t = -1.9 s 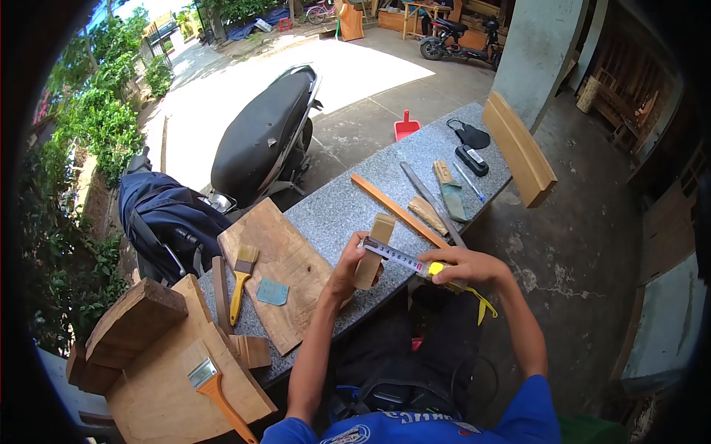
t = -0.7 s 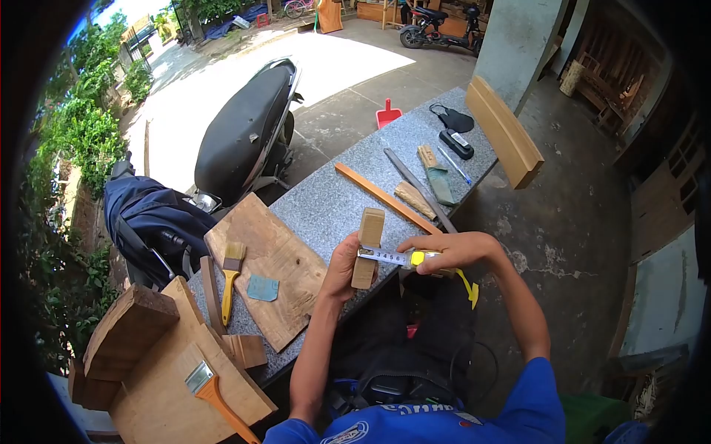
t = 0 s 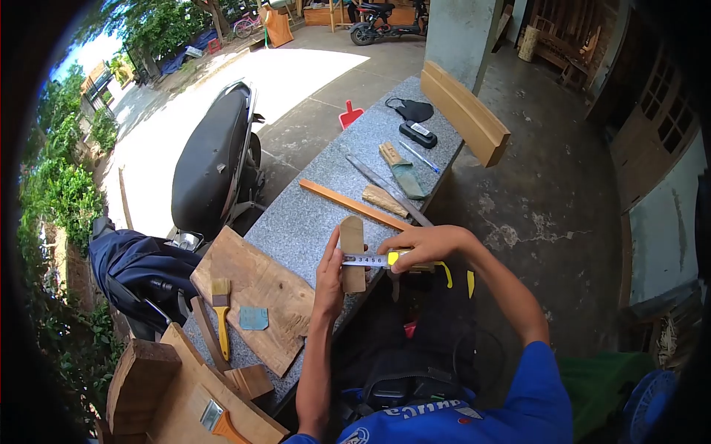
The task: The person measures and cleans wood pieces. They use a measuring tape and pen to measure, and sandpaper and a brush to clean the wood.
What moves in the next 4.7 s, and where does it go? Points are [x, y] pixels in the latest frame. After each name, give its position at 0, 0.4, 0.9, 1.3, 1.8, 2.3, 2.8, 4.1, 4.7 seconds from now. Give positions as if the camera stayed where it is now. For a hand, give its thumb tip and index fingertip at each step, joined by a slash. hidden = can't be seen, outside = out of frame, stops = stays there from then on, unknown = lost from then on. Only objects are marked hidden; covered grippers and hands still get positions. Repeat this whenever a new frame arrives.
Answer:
small rounded wood block: [353, 254] [359, 255] [351, 256] [323, 246] [333, 254] stops
yellow tape measure: [402, 261] [389, 259] [383, 263] [387, 214] [354, 248] [365, 253] [372, 219] [371, 213] [376, 221]
left hand: [334, 247]/[339, 228] [346, 249]/[344, 227] [337, 251]/[334, 230] [338, 265]/[317, 233] [334, 253]/[336, 242] [325, 269]/[323, 269] [308, 266]/[306, 272] stops
right hand: [394, 270]/[382, 257] [384, 273]/[378, 251] [376, 273]/[373, 262] [385, 214]/[383, 223] [351, 250]/[346, 243] [363, 263]/[361, 249] [365, 223]/[371, 218] [360, 225]/[371, 214] [358, 214]/[369, 216]

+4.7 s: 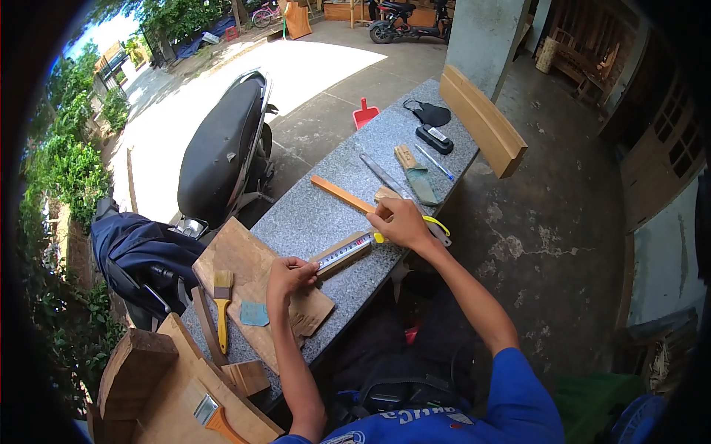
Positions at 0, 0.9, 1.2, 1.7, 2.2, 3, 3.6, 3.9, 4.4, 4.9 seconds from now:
blue ballpoint pen: [435, 163] [435, 163] [435, 163] [431, 157] [464, 172] [406, 217] [364, 222] [361, 215] stops
right hand: [370, 217]/[381, 220] [372, 220]/[374, 205] [378, 225]/[374, 202] [436, 160]/[437, 151] [437, 171]/[444, 172] [392, 226]/[373, 225] [329, 209]/[333, 226] [329, 216]/[342, 233] stops

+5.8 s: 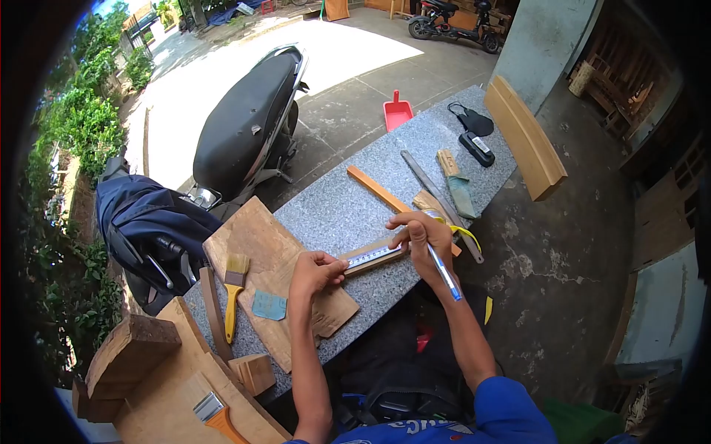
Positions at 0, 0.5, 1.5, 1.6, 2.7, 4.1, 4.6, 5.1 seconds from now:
yellow tape measure: [428, 224] [422, 225] [480, 194] [477, 191] [477, 195] [483, 193] stops
blue ballpoint pen: [440, 266] [441, 242] [483, 198] [479, 194] [477, 195] [488, 194] [426, 220] [413, 225]
long orange wood strip: [402, 209] [402, 209] [402, 209] [405, 212] [366, 252] [372, 245] stops
left hand: [347, 263]/[340, 267] [346, 262]/[341, 267] [375, 225]/[375, 222] [400, 199]/[390, 198] [366, 236]/[364, 223] [369, 236]/[372, 220] [368, 235]/[364, 216] [368, 235]/[364, 216]
right hand: [408, 223]/[394, 225] [428, 244]/[416, 219] [484, 185]/[492, 183] [480, 185]/[484, 180] [481, 184]/[481, 180] [495, 180]/[498, 178] [398, 206]/[397, 228] [386, 215]/[395, 231]

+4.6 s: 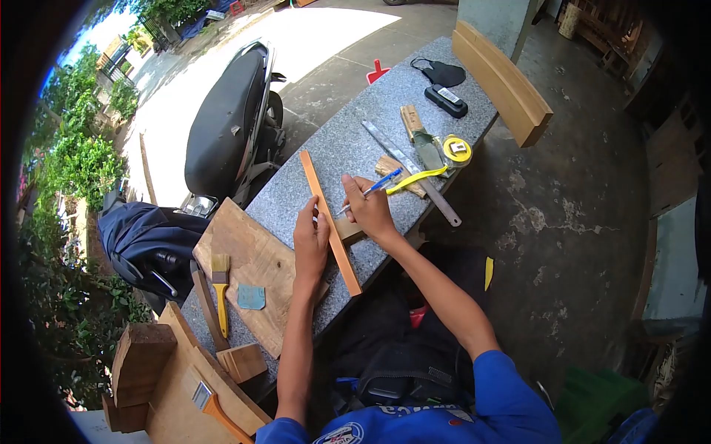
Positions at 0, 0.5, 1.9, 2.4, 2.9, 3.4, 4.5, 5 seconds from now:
small rounded wood block: [345, 231] [345, 231] [345, 231] [345, 231] [345, 231] [345, 231] [345, 231] [360, 227]
blue ballpoint pen: [373, 189] [358, 198] [353, 193] [346, 190] [353, 182] [380, 214] [360, 223] [360, 223]
long orange wood strip: [331, 224] [330, 223] hidden [329, 226] [329, 224] [281, 238] [271, 274] [271, 274]
yellow-handled paintbrush: [220, 289] [220, 289] [220, 289] [220, 289] [220, 289] [220, 289] [244, 249] [394, 213]
right hand: [343, 180]/[349, 203] [332, 192]/[347, 206] [328, 196]/[341, 214] [325, 200]/[334, 216] [329, 185]/[339, 204] [389, 199]/[368, 198] [332, 246]/[313, 226] [387, 216]/[385, 201]

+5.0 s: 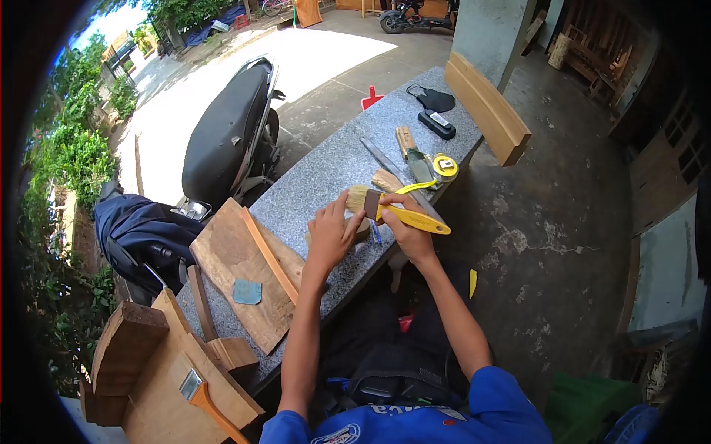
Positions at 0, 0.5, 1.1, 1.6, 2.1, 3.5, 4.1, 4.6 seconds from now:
small rounded wood block: [355, 231] [326, 219] [322, 220] [316, 220] [321, 223] [323, 219] [320, 212] [325, 223]
yellow-handled paintbrush: [391, 212] [361, 200] [338, 203] [330, 243] [340, 261] [335, 219] [352, 207] [324, 183]
left hand: [362, 215]/[346, 194] [294, 190]/[313, 174] [292, 194]/[308, 180] [293, 195]/[312, 190] [296, 193]/[306, 182] [306, 197]/[315, 187] [315, 207]/[304, 183] [330, 224]/[316, 202]
right hand: [385, 214]/[384, 201] [357, 212]/[353, 196] [329, 196]/[331, 191] [325, 246]/[322, 240] [338, 266]/[335, 261] [328, 214]/[337, 216] [334, 198]/[349, 202] [318, 163]/[330, 176]

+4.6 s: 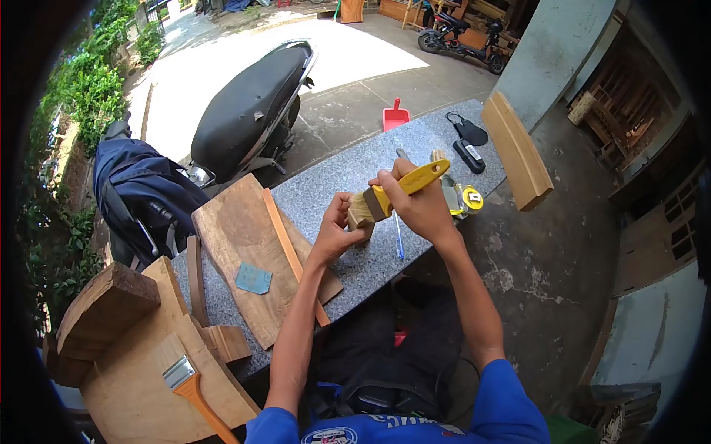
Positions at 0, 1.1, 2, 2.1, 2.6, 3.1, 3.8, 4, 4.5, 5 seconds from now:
small rounded wood block: [361, 228] [352, 216] [354, 227] [349, 224] [356, 226] stops
yellow-handled paintbrush: [394, 192] [388, 239] [436, 184] [433, 213] [433, 309] [436, 339] [439, 338] [431, 339] [415, 339] [412, 338]
dark brown wood stick: [197, 281] [197, 281] [197, 281] [197, 281] [197, 281] [195, 281] [197, 275] [200, 268] [211, 251] [276, 231]
left hand: [369, 230]/[358, 205] [333, 192]/[365, 202] [351, 206]/[366, 209] [351, 204]/[353, 203] [250, 210]/[238, 199] [197, 270]/[189, 275] [198, 269]/[185, 262] [200, 257]/[189, 250] [221, 233]/[212, 223] [295, 220]/[295, 202]
right hand: [391, 169]/[397, 186] [373, 252]/[375, 240] [431, 181]/[430, 180] [435, 191]/[432, 208] [412, 298]/[414, 305] [413, 331]/[415, 337] [416, 326]/[416, 333] [408, 328]/[409, 332] [390, 328]/[393, 334] [392, 324]/[394, 333]

